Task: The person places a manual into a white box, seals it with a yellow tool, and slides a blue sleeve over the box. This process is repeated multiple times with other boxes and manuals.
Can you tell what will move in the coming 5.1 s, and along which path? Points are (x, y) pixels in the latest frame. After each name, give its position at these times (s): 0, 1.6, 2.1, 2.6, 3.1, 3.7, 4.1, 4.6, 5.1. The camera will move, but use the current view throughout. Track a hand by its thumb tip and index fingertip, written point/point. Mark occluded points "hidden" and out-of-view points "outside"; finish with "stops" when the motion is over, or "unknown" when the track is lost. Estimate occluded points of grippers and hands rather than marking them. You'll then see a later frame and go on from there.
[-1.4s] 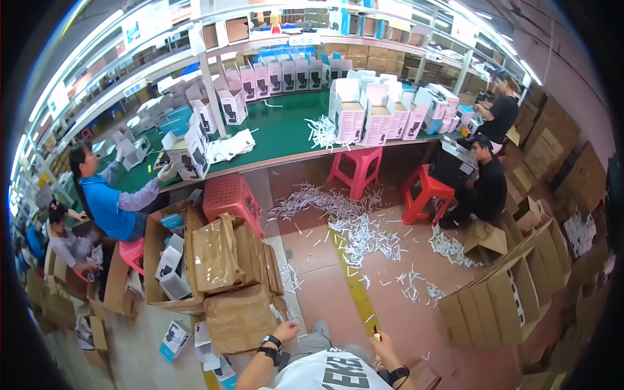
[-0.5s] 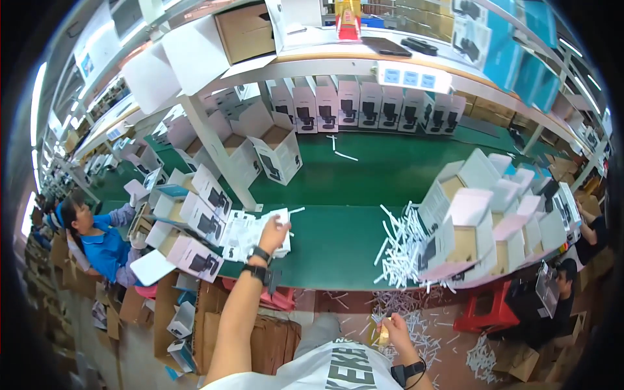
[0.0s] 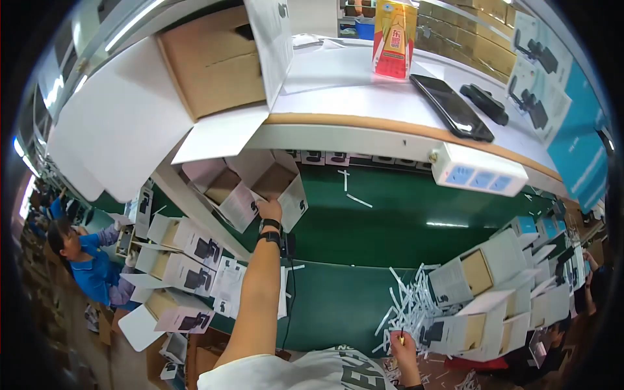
yellow utility knife: (402, 337) (399, 334) (398, 329) (387, 297) (378, 306) (383, 290) (405, 315) (398, 318) (402, 326)
white product box with blue lid: (282, 193) (349, 293) stops
left hand: (272, 192)/(261, 198) (232, 303)/(217, 267) (322, 310)/(314, 273) (355, 326)/(360, 298) (355, 329)/(361, 300) unknown
right hand: (390, 338)/(390, 337) (386, 334)/(389, 327) (383, 330)/(386, 323) (380, 296)/(385, 292) (374, 299)/(379, 298) (373, 292)/(380, 289) (390, 315)/(399, 319) (388, 316)/(395, 320) (392, 324)/(400, 328)

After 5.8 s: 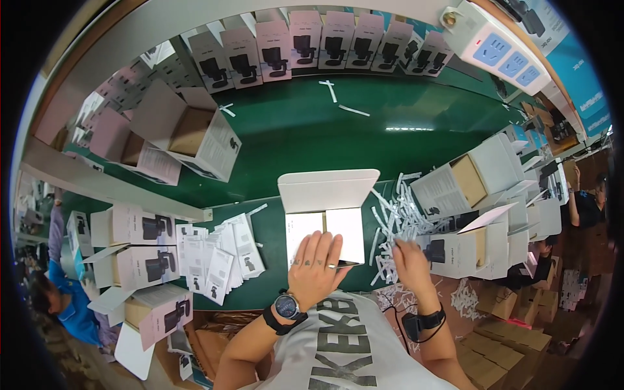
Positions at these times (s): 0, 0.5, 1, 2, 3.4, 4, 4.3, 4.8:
yellow utility knife: (379, 233) (359, 217) (307, 235) (295, 237) (305, 263) (424, 231) (407, 247) (376, 272)
white product box with blue lid: (325, 224) (326, 215) (325, 216) (308, 270) (310, 260) (314, 266) (329, 249) (334, 243)
left hand: (344, 270)/(338, 241) (340, 280)/(339, 254) (339, 279)/(338, 253) (307, 277)/(299, 253) (313, 273)/(307, 245) (301, 280)/(299, 244) (319, 286)/(315, 264) (318, 278)/(318, 262)
right hand: (391, 254)/(395, 244) (306, 222)/(304, 216) (306, 240)/(305, 228) (288, 248)/(283, 239) (294, 281)/(284, 256) (412, 230)/(427, 199) (370, 282)/(370, 260) (364, 269)/(368, 251)

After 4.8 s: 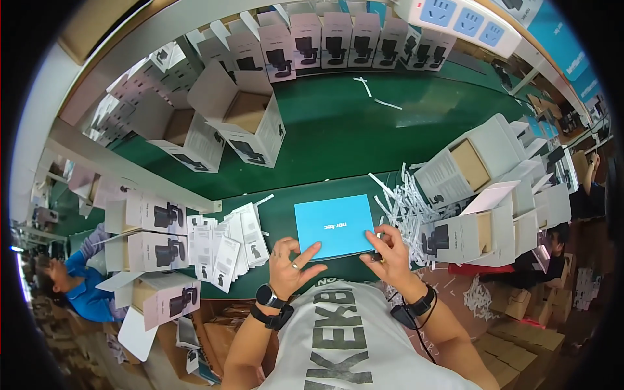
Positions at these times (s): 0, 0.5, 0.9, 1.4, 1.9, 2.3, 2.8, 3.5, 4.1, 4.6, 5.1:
yellow utility knife: (376, 256) (367, 264) (380, 270) (393, 276) (389, 240) (385, 241) (380, 243) (386, 246) (326, 258) (347, 229) (365, 198)
white product box with blue lid: (334, 227) (334, 224) (345, 218) (395, 105) (381, 101) stops
white product box with blue lid: (248, 120) (248, 120) (248, 120) (248, 120) (274, 122) (338, 199) (320, 210) (320, 210) (312, 199) (307, 207) (312, 210)
folded white paper manual: hidden hidden hidden hidden hidden hidden (215, 240) (260, 208) hidden hidden hidden
left hand: (320, 263)/(319, 245) (350, 263)/(354, 223) (338, 254)/(344, 213) (377, 124)/(366, 96) (274, 151)/(272, 143) (308, 253)/(310, 240) (225, 259)/(200, 236) (257, 220)/(254, 193) (290, 221)/(270, 187) (323, 242)/(302, 200) (340, 250)/(330, 210)
right hand: (365, 255)/(367, 235) (357, 256)/(357, 239) (359, 249)/(360, 236) (389, 265)/(384, 260) (380, 239)/(376, 234) (361, 209)/(369, 193) (368, 248)/(371, 234) (372, 249)/(373, 242) (316, 237)/(309, 227) (345, 225)/(348, 216) (355, 196)/(359, 194)

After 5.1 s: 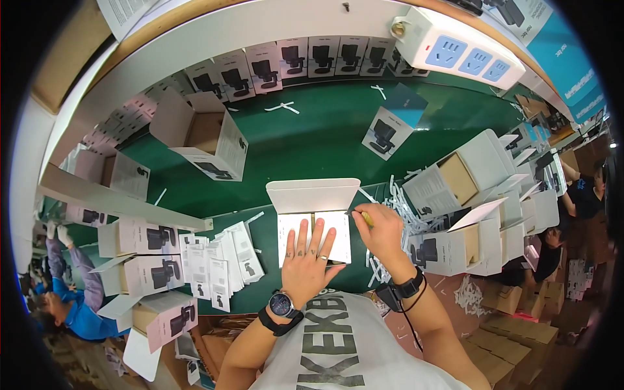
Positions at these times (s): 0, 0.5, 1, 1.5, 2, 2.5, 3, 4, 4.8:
yellow utility knife: (367, 217) (367, 218) (357, 215) (357, 219) (348, 230) (293, 224) (399, 218) (295, 249) (354, 278)
white product box with blue lid: (314, 228) (314, 228) (315, 227) (310, 228) (311, 227) (309, 217) (307, 226) (288, 257) (292, 246)
left hand: (342, 267)/(333, 229) (343, 266)/(334, 229) (343, 266)/(334, 229) (339, 266)/(325, 232) (328, 273)/(323, 242) (328, 274)/(325, 248) (325, 273)/(323, 237) (303, 275)/(303, 257) (286, 276)/(281, 250)
right hand: (357, 215)/(361, 213) (356, 217)/(362, 216) (343, 217)/(352, 215) (349, 224)/(356, 225) (348, 234)/(349, 226) (287, 224)/(290, 219) (392, 215)/(397, 197) (286, 259)/(283, 251) (334, 278)/(334, 257)

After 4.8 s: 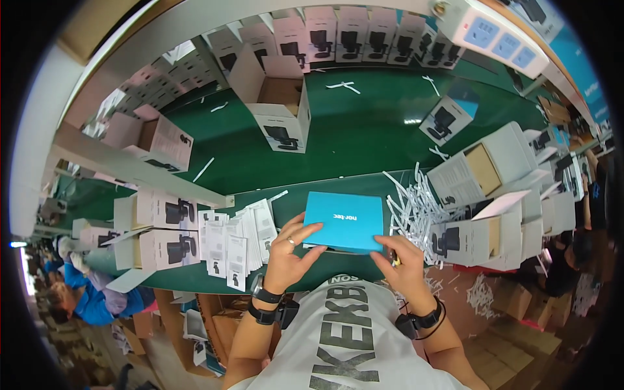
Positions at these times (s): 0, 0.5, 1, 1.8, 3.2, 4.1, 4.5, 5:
yellow utility knife: (394, 258) (387, 256) (380, 258) (390, 247) (402, 228) hidden hidden hidden
white product box with blue lid: (343, 221) (342, 220) (329, 231) (356, 211) (303, 118) stops
white product box with blue lid: (277, 103) (277, 103) (277, 103) (277, 103) (430, 219) (406, 238) (405, 232) (407, 232)
left hand: (324, 255)/(323, 227) (327, 256)/(324, 233) (370, 255)/(370, 218) (328, 241)/(327, 196) (305, 203)/(325, 196) (236, 233)/(214, 221) (233, 242)/(219, 229) (216, 235)/(210, 228)
right hand: (373, 258)/(376, 237) (379, 253)/(378, 239) (378, 250)/(374, 239) (376, 241)/(375, 234) (388, 236)/(402, 221) (366, 225)/(377, 206) stops

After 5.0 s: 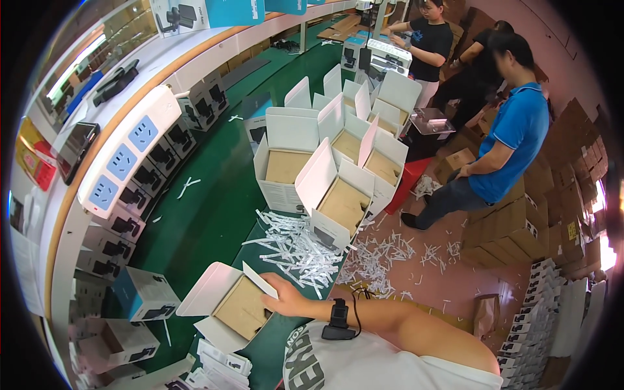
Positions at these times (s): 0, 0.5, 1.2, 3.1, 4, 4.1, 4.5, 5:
yellow utility knife: hidden hidden hidden (272, 280) (223, 317) (219, 314) (222, 324) (273, 262)
white product box with blue lid: (238, 308) (239, 307) (254, 301) (248, 305) (246, 301) (240, 292) (238, 291) (242, 305)
folded white paper manual: hidden (206, 346) (208, 332) hidden hidden hidden hidden hidden
left hand: (215, 381)/(209, 380) (207, 354)/(177, 344) (219, 340)/(194, 326) (285, 319)/(256, 299) (276, 332)/(261, 316) (275, 332)/(262, 316) (276, 334)/(264, 316) (275, 335)/(251, 316)
right hand: (262, 297)/(258, 278) (263, 297)/(258, 277) (274, 295)/(268, 279) (263, 282)/(265, 278) (230, 318)/(226, 314) (225, 315)/(221, 312) (226, 324)/(220, 321) (271, 268)/(259, 256)

